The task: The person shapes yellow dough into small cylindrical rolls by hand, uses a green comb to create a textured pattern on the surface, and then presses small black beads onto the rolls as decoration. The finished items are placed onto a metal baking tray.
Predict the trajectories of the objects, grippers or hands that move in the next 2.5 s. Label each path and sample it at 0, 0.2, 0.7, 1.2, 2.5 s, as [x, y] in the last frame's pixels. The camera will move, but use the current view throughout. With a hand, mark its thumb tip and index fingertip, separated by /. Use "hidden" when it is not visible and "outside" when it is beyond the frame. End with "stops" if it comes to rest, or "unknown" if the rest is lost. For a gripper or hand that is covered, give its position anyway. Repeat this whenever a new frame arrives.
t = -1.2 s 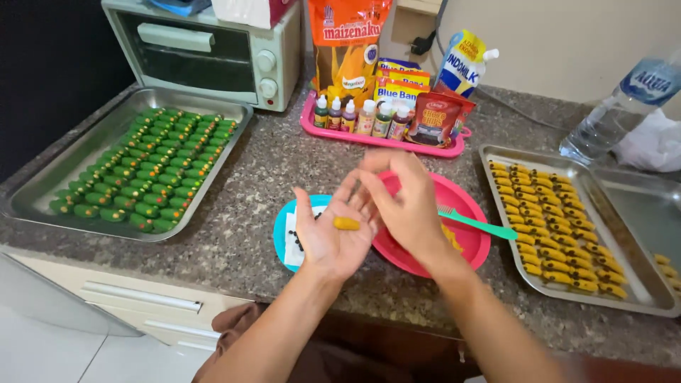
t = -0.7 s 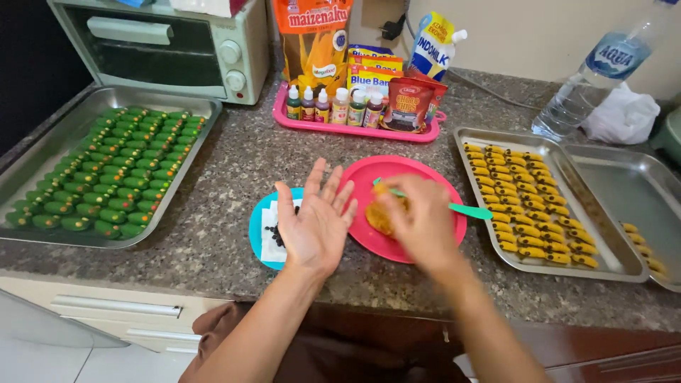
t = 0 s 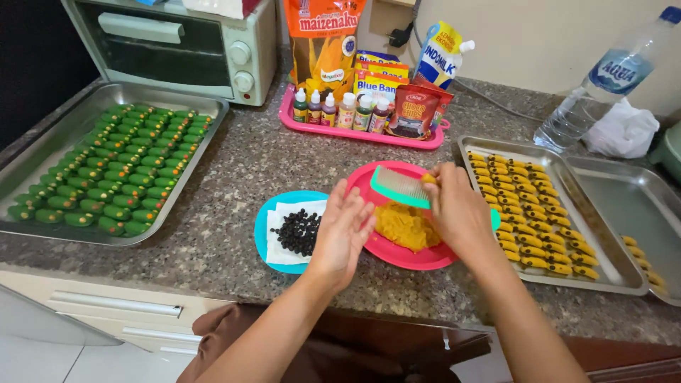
small yellow dough roll: [429, 179] [404, 193] [369, 208] hidden [409, 178]
green comb: [428, 197] [403, 213] [393, 211] [390, 212] [428, 208]
left hand: [359, 201]/[344, 181] [357, 197]/[364, 185] [357, 200]/[366, 182] [346, 196]/[363, 188] [304, 178]/[309, 157]
right hand: [425, 184]/[432, 179] [400, 197]/[405, 189] [372, 215]/[367, 202] [341, 190]/[336, 156] [412, 180]/[412, 175]

